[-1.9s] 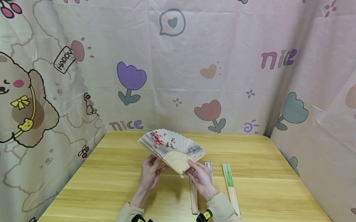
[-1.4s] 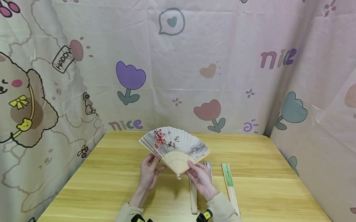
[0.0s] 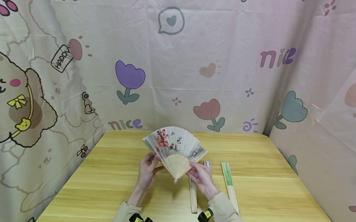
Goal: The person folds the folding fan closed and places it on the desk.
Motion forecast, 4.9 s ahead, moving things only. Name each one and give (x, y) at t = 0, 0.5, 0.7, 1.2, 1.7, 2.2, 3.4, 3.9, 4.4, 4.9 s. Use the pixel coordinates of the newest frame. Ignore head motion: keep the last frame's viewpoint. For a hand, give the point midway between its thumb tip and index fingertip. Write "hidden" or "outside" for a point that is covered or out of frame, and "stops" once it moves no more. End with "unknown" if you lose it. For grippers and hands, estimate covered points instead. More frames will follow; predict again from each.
red blossom folding fan: (175, 154) (175, 154) (175, 154) (175, 155) (177, 157) (177, 158) (178, 160) stops
left hand: (154, 155) (154, 155) (154, 155) (155, 155) (158, 155) (159, 156) (162, 158) stops

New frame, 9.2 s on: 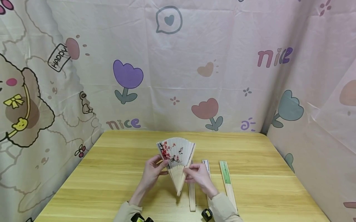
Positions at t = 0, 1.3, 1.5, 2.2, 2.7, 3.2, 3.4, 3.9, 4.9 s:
left hand: (165, 160) (166, 160) (166, 160) (168, 161) (168, 161) (169, 163) stops

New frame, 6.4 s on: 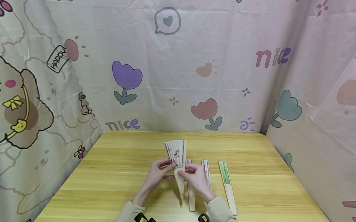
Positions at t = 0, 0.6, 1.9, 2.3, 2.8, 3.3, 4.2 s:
red blossom folding fan: (179, 167) (179, 167) (178, 169) (177, 171) (176, 174) (175, 175) (173, 177)
right hand: (175, 174) (175, 173) (173, 175) (173, 178) (172, 182) (171, 184) (170, 188)

